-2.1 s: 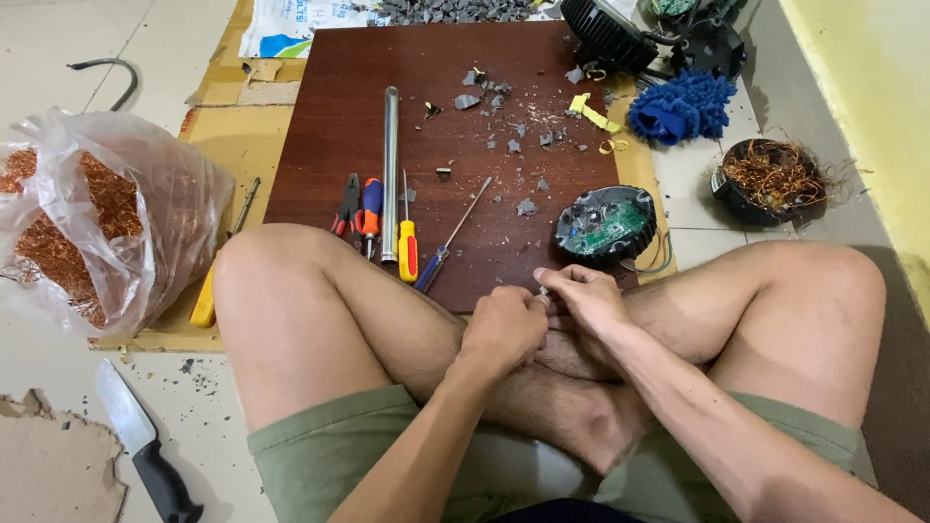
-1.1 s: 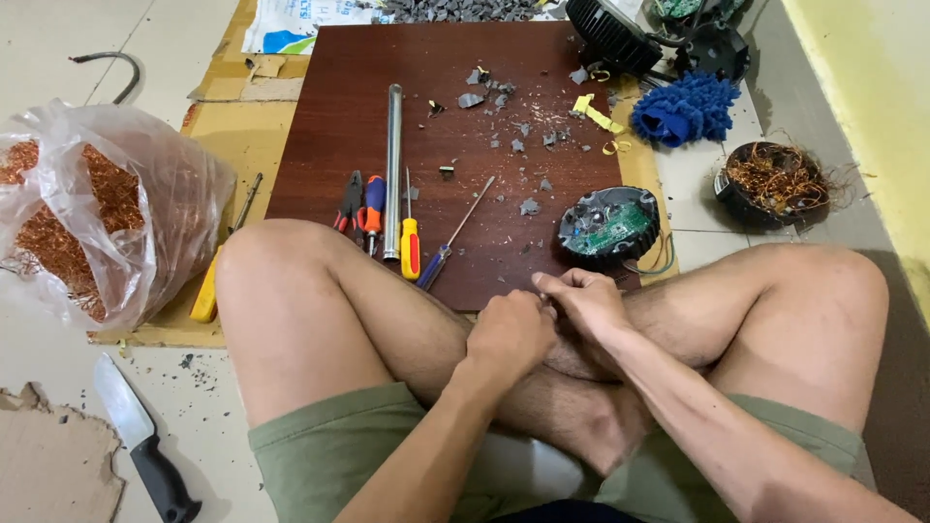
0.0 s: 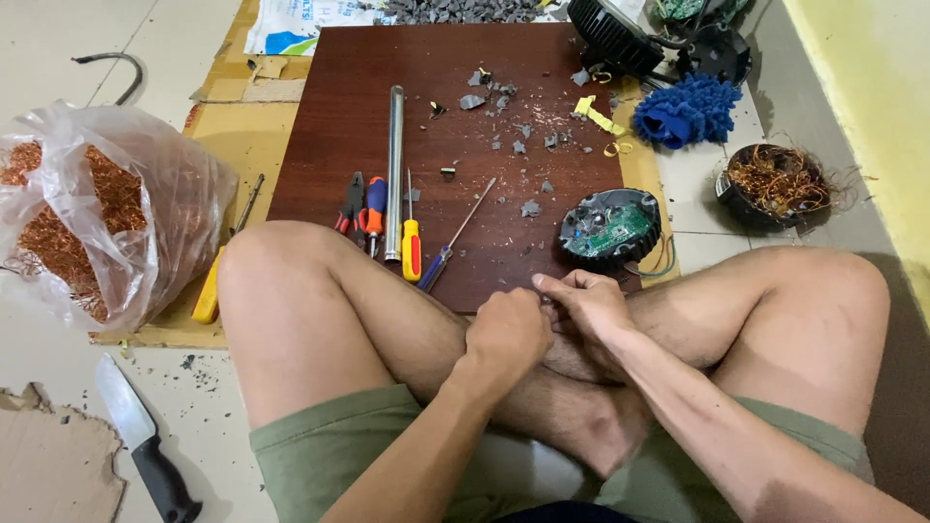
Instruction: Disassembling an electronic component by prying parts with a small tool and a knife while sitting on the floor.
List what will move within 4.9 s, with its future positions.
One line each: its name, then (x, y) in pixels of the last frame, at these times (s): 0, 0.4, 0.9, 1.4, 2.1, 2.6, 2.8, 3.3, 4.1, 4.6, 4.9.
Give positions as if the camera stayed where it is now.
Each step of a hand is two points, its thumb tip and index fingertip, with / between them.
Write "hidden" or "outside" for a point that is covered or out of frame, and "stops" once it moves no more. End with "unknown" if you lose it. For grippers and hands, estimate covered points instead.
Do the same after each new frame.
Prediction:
right hand: (533, 279)/(551, 297) (531, 285)/(544, 297) (542, 286)/(531, 291) (545, 283)/(531, 281) (548, 285)/(535, 275) (542, 288)/(535, 276) (542, 286)/(538, 277) (543, 287)/(539, 280) (553, 276)/(549, 274) (549, 278)/(542, 281) (549, 281)/(544, 284)

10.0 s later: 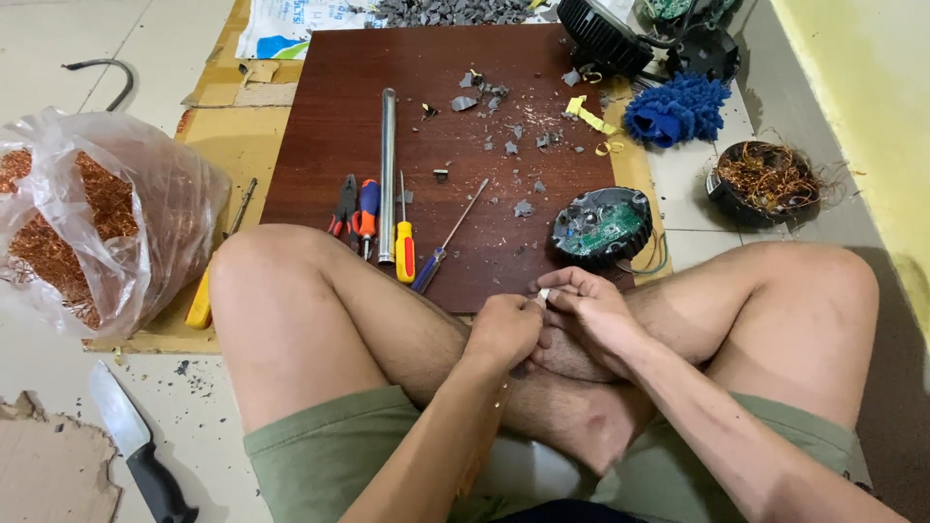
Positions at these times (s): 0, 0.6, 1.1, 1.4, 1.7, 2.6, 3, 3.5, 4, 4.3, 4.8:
small white connector piece: (543, 293) (672, 236) (795, 180) stops
small wooden-handled knife: (504, 389) (517, 369) (493, 308) (393, 182) (417, 200) stops
thin blue-handled screwdriver: (449, 238) (449, 238) (449, 238) (449, 238) (451, 236) (510, 292) (518, 290) (526, 287) (534, 285) (536, 288) (538, 295)
round black housing with green circuit board: (602, 227) (602, 227) (603, 225) (588, 230) (575, 228) (596, 250) (593, 256) (616, 256) (601, 251) (593, 256) (589, 254)
left hand: (536, 310)/(544, 323) (530, 283)/(536, 295) (459, 240)/(466, 240) (350, 192)/(371, 192) (464, 251)/(438, 239) (503, 306)/(517, 301) (515, 298)/(518, 297) (566, 312)/(568, 319) (529, 311)/(531, 291) (524, 294)/(530, 290) (558, 305)/(542, 293)
right hand: (547, 296)/(539, 281) (657, 200)/(657, 204) (601, 225)/(653, 222) (607, 234)/(628, 207) (600, 235)/(617, 199) (583, 201)/(599, 200) (583, 203)/(585, 209) (616, 201)/(620, 208) (615, 200)/(614, 204) (597, 206)/(597, 208) (602, 205)/(603, 208)

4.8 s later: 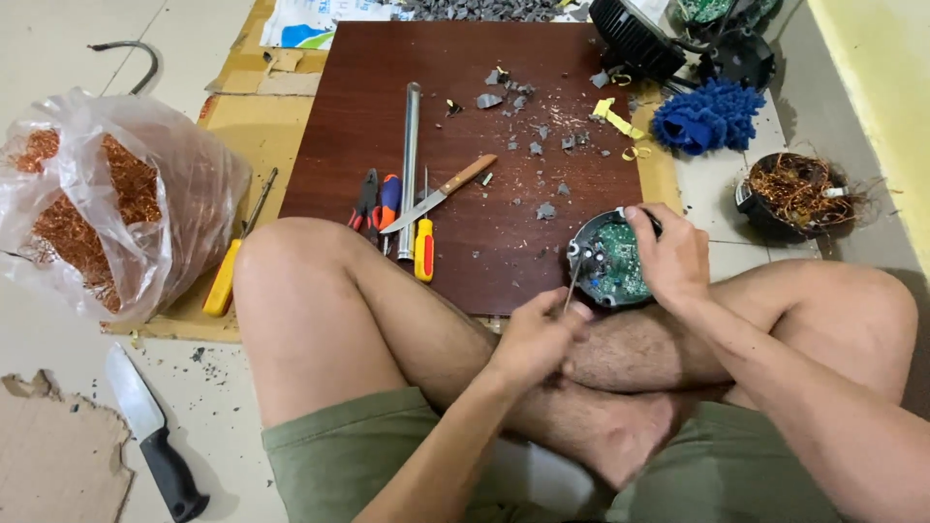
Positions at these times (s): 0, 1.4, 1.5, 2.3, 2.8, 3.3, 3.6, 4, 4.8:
thin blue-handled screwdriver: (567, 301) (527, 304) (526, 304) (556, 313) (571, 318) (578, 307) (583, 300) (572, 285) (569, 285)
round black housing with green circuit board: (615, 259) (611, 267) (611, 266) (614, 266) (618, 259) (620, 258) (633, 251) (629, 249) (618, 247)
left hand: (582, 311)/(564, 297) (508, 316)/(522, 313) (500, 317)/(520, 312) (533, 292)/(535, 301) (575, 366)/(570, 335) (566, 310)/(564, 310) (585, 328)/(587, 310) (571, 316)/(574, 296) (562, 334)/(560, 291)
right hand: (631, 210)/(632, 213) (618, 218)/(615, 218) (618, 218)/(614, 219) (616, 220)/(614, 218) (635, 212)/(638, 222) (628, 209)/(631, 211) (655, 204)/(659, 209) (662, 209)/(670, 216) (650, 205)/(656, 214)

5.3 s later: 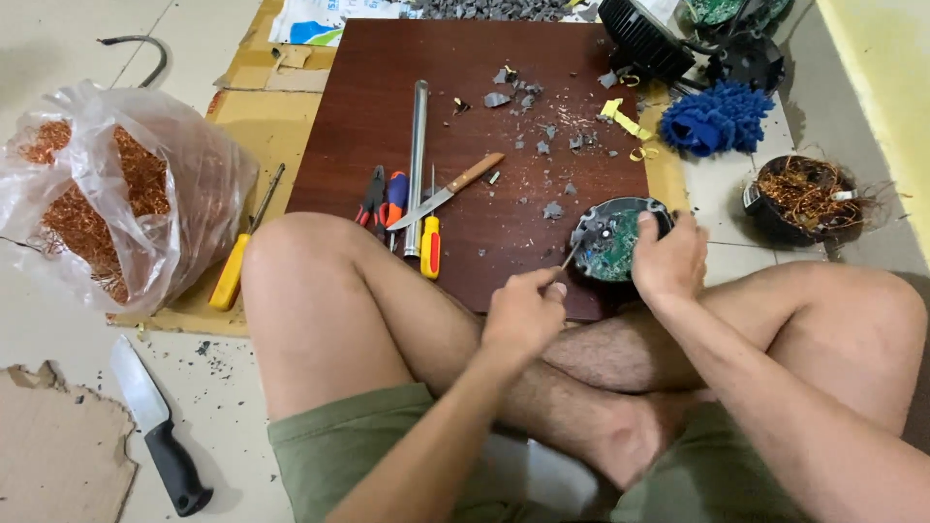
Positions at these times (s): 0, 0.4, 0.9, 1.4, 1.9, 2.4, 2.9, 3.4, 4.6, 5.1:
thin blue-handled screwdriver: (561, 269) (552, 282) (548, 296) (559, 296) (544, 266) (519, 251) (530, 246) (512, 266) hidden (572, 290)
round black housing with green circuit board: (619, 241) (611, 249) (611, 249) (606, 253) (614, 255) (617, 237) (617, 237) (617, 237) (601, 263) (607, 267)
small gray fragment: hidden hidden hidden (702, 180) (702, 180) (702, 180) (701, 177) hidden (568, 91) (568, 91)
left hand: (557, 292)/(562, 275) (551, 314)/(552, 289) (542, 324)/(552, 311) (566, 311)/(564, 300) (535, 267)/(544, 268) (510, 250)/(515, 245) (523, 254)/(530, 243) (512, 283)/(510, 267) (579, 302)/(580, 306) (563, 311)/(569, 302)
right hand: (646, 217)/(674, 216) (575, 238)/(582, 232) (608, 195)/(618, 189) (624, 217)/(624, 212) (634, 220)/(634, 216) (642, 195)/(651, 211) (706, 195)/(710, 182) (619, 196)/(640, 177) (623, 214)/(618, 225) (649, 222)/(651, 235)

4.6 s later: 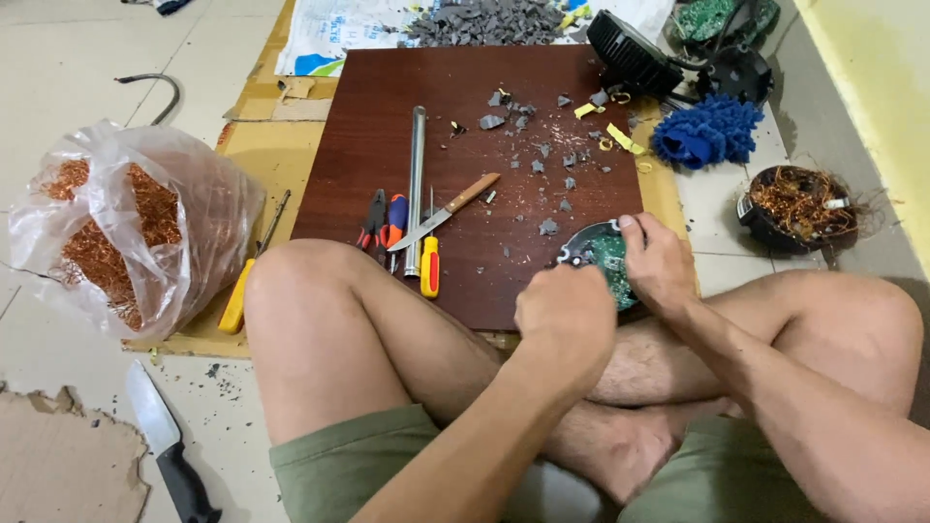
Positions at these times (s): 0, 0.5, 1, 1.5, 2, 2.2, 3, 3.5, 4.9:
thin blue-handled screwdriver: hidden (575, 295) hidden hidden hidden hidden hidden hidden (559, 306)
left hand: (582, 306)/(583, 310) (566, 316)/(573, 306) (544, 316)/(545, 321) (547, 329)/(551, 327) (575, 351)/(570, 317) (572, 316)/(574, 315) (544, 303)/(539, 307) (577, 332)/(577, 327) (550, 339)/(558, 321)
right hand: (625, 218)/(621, 229) (652, 225)/(654, 238) (598, 231)/(597, 232) (599, 236)/(596, 238) (619, 238)/(618, 239) (619, 240)/(621, 245) (606, 235)/(605, 239) (613, 231)/(612, 235) (632, 228)/(627, 232)

